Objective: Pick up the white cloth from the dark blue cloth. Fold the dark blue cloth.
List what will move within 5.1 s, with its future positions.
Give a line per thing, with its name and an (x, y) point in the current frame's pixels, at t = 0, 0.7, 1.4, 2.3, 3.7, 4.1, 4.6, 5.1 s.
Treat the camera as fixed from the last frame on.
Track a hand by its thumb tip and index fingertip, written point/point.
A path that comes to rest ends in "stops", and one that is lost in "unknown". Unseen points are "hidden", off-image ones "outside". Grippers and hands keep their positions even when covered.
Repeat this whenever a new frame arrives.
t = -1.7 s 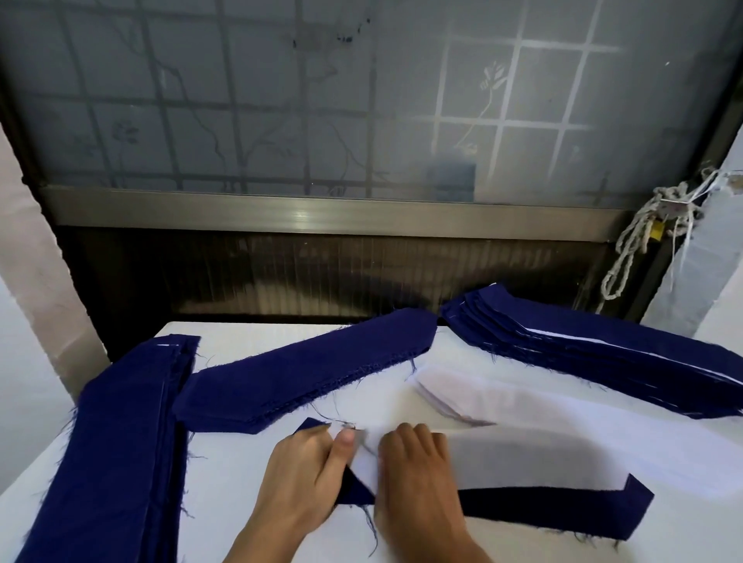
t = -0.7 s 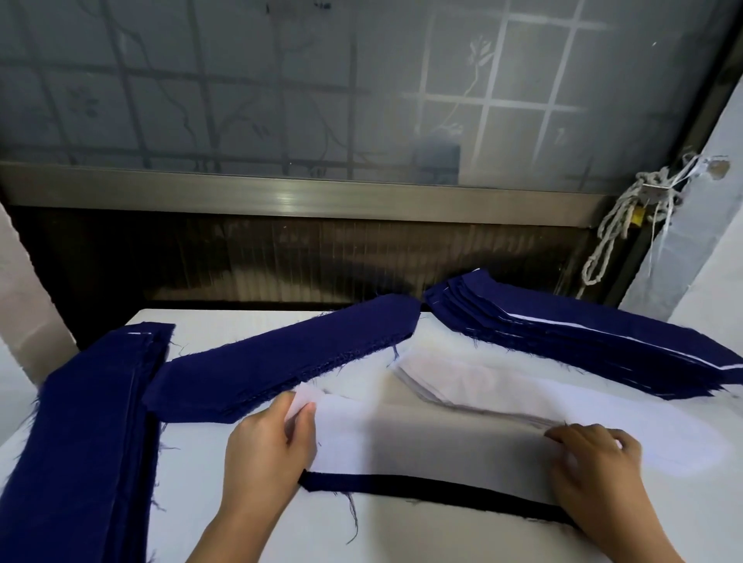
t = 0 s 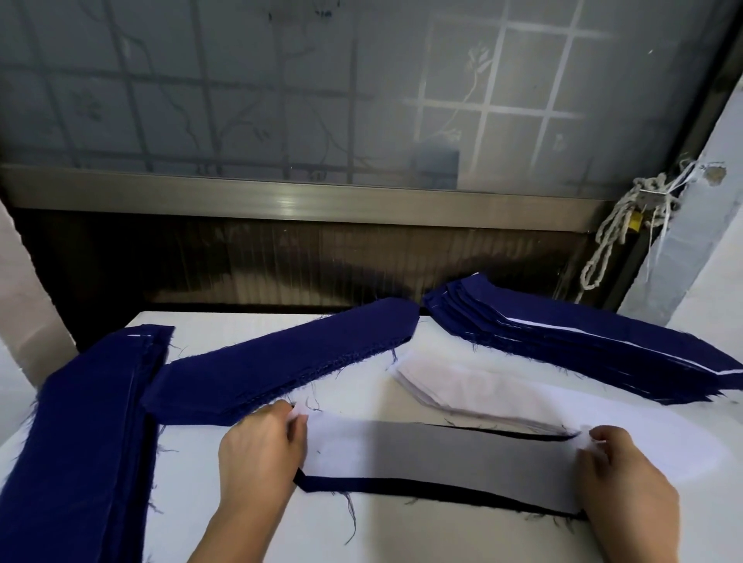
white cloth strip: (441, 455) (442, 460) (439, 460) (445, 483) (445, 483) (445, 483) (445, 483) hidden
white cloth strip: (551, 406) (551, 406) (551, 406) (553, 407) (466, 448) (448, 441) (444, 445) (445, 454)
left hand: (299, 429)/(284, 448) (292, 422)/(285, 433) (295, 430)/(289, 434) (302, 425)/(296, 444) (323, 435)/(312, 453) (307, 419)/(294, 448) (296, 415)/(282, 448) (287, 423)/(289, 431)
right hand: (589, 457)/(592, 443) (598, 457)/(596, 450) (577, 462)/(575, 435) (454, 382)/(452, 368) (339, 435)/(326, 395) (490, 435)/(468, 389) (593, 461)/(595, 426) (593, 478)/(588, 446)

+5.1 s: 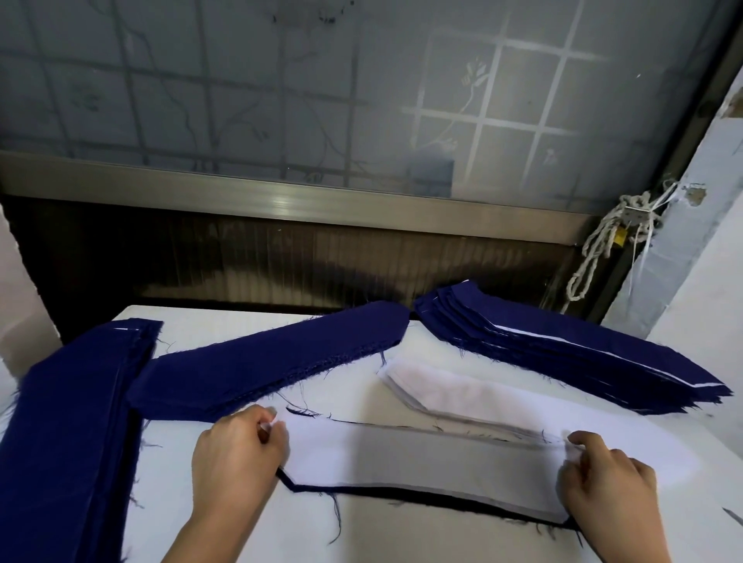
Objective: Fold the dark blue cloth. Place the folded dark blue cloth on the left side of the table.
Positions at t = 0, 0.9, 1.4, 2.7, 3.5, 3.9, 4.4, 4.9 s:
dark blue cloth strip: (273, 356) (286, 353) (288, 352) (286, 351) (296, 344) (343, 363) (347, 423) (363, 420)
left hand: (274, 422)/(275, 429) (182, 360)/(172, 365) (214, 381)/(210, 395) (210, 377)/(199, 357) (235, 370)/(222, 397) (305, 406)/(316, 394) (244, 380)/(247, 369) (233, 375)/(231, 370)
right hand: (571, 483)/(568, 452) (569, 446)/(564, 432) (565, 447)/(558, 433) (577, 489)/(573, 465) (577, 480)/(575, 462) (448, 452)/(460, 411) (419, 427)/(400, 419) (442, 459)/(426, 416)

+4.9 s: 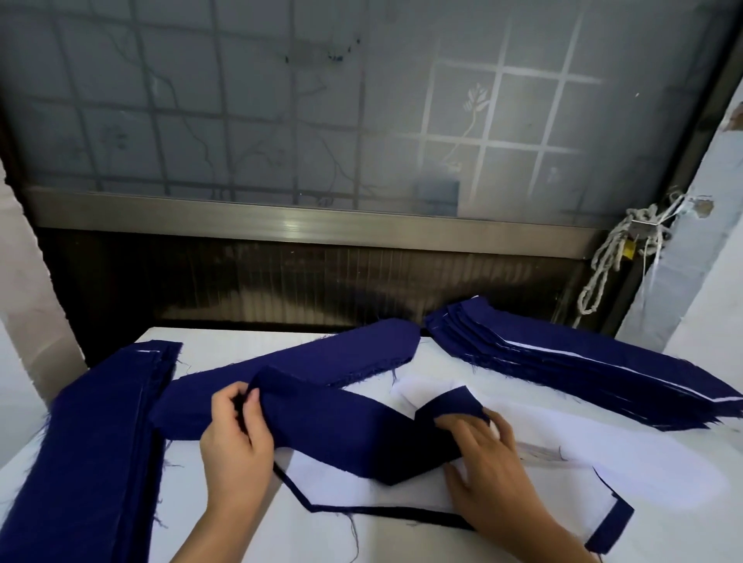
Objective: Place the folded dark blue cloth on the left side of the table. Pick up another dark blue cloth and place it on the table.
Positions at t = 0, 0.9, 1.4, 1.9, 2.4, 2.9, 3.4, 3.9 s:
dark blue cloth strip: (377, 439) (436, 451) (454, 487) (452, 485) (451, 485) (451, 480) (447, 487) (448, 488)
left hand: (252, 396)/(250, 391) (272, 406)/(268, 424) (284, 438)/(281, 451) (285, 426)/(275, 453) (313, 440)/(286, 458) (304, 429)/(283, 448) (288, 440)/(284, 445) (319, 441)/(283, 458)
right hand: (458, 478)/(439, 434) (588, 459)/(608, 438) (623, 483)/(635, 441) (623, 479)/(620, 470) (609, 479)/(607, 471) (616, 482)/(611, 469) (611, 491)/(601, 472) (594, 482)/(605, 479)

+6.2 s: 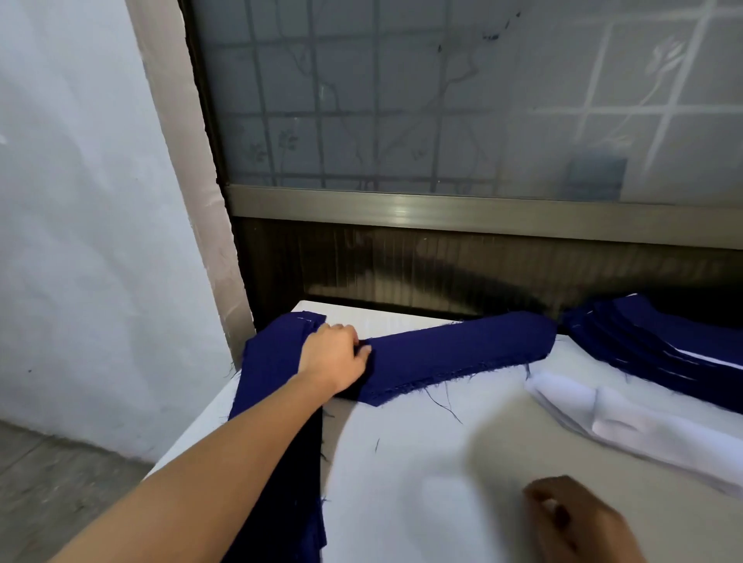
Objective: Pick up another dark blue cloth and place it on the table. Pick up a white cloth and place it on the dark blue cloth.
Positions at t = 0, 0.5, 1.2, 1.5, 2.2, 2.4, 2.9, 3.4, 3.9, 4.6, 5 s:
dark blue cloth strip: (435, 352) (442, 352) (464, 351) (516, 382) (541, 480) (526, 471) (566, 466) (579, 492) (586, 535) stops
white cloth strip: (685, 441) (685, 441) (685, 441) (685, 441) (685, 441) (685, 441) (685, 441) (685, 441) outside outside outside
left hand: (368, 341)/(355, 341) (369, 359)/(360, 349) (398, 363)/(398, 355) (518, 477)/(532, 471) (445, 403)/(449, 397) (402, 379)/(403, 380) (413, 381)/(404, 389) (426, 406)/(411, 390) (422, 395)/(409, 371) (419, 401)/(416, 391) (420, 401)/(420, 396)
right hand: (535, 560)/(529, 548) (621, 517)/(623, 516) (624, 504)/(629, 510) (618, 510)/(621, 462) (606, 488)/(599, 487) (606, 503)/(615, 488) outside (663, 444)/(668, 425) (608, 392)/(594, 398) (595, 402)/(593, 405) (615, 406)/(603, 410)

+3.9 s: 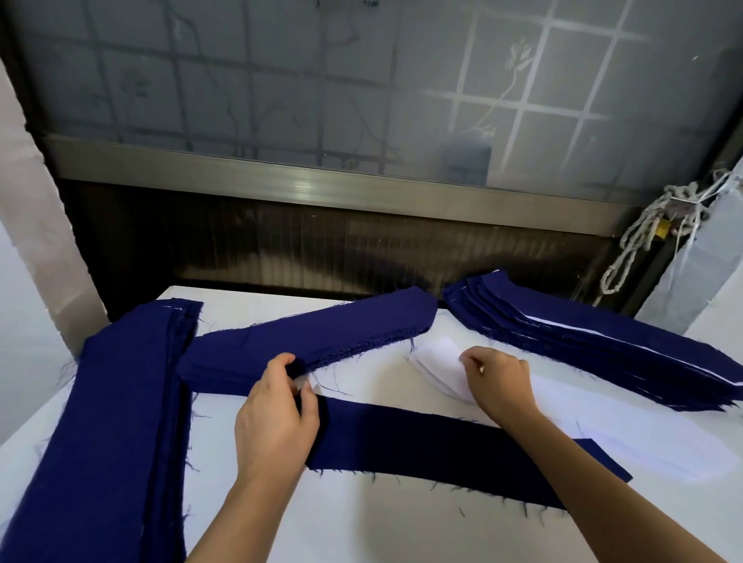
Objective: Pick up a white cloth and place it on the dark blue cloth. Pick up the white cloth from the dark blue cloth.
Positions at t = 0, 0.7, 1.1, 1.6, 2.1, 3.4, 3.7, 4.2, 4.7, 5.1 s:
white cloth strip: (571, 407) (569, 407) (576, 405) (513, 410) (475, 436) (457, 453) stops
left hand: (306, 381)/(292, 357) (303, 387)/(301, 377) (304, 387)/(304, 381) (318, 379)/(329, 415) (326, 398)/(328, 416) (307, 392)/(307, 409) (301, 401)/(307, 406) (299, 407)/(302, 392) (328, 403)/(327, 408) (325, 405)/(324, 414)
right hand: (474, 357)/(464, 364) (465, 367)/(463, 370) (479, 369)/(470, 374) (396, 386)/(391, 392) (389, 418)/(372, 374) (608, 484)/(604, 454) (606, 485)/(606, 453) (620, 486)/(630, 461) (506, 377)/(508, 378) (461, 368)/(459, 359)

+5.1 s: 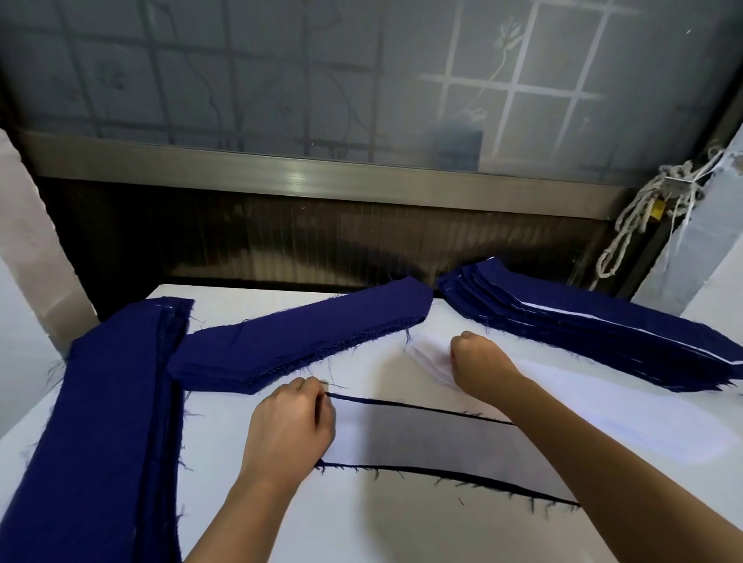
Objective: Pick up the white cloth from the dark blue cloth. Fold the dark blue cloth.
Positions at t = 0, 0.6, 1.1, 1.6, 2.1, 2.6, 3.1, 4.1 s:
white cloth strip: (569, 397) (571, 395) (530, 402) (472, 424) (459, 427) (457, 435) (454, 443) (448, 437)
left hand: (320, 399)/(319, 407) (321, 396)/(320, 407) (324, 383)/(319, 415) (328, 398)/(321, 415) (307, 405)/(298, 425) (291, 397)/(286, 425) (294, 412)/(290, 419) (227, 338)/(207, 341)
right hand: (458, 356)/(456, 348) (472, 355)/(464, 363) (414, 378)/(412, 383) (372, 412)/(360, 371) (571, 450)/(550, 418) (612, 448)/(610, 424) (613, 465)/(612, 442) (611, 458)/(618, 462)

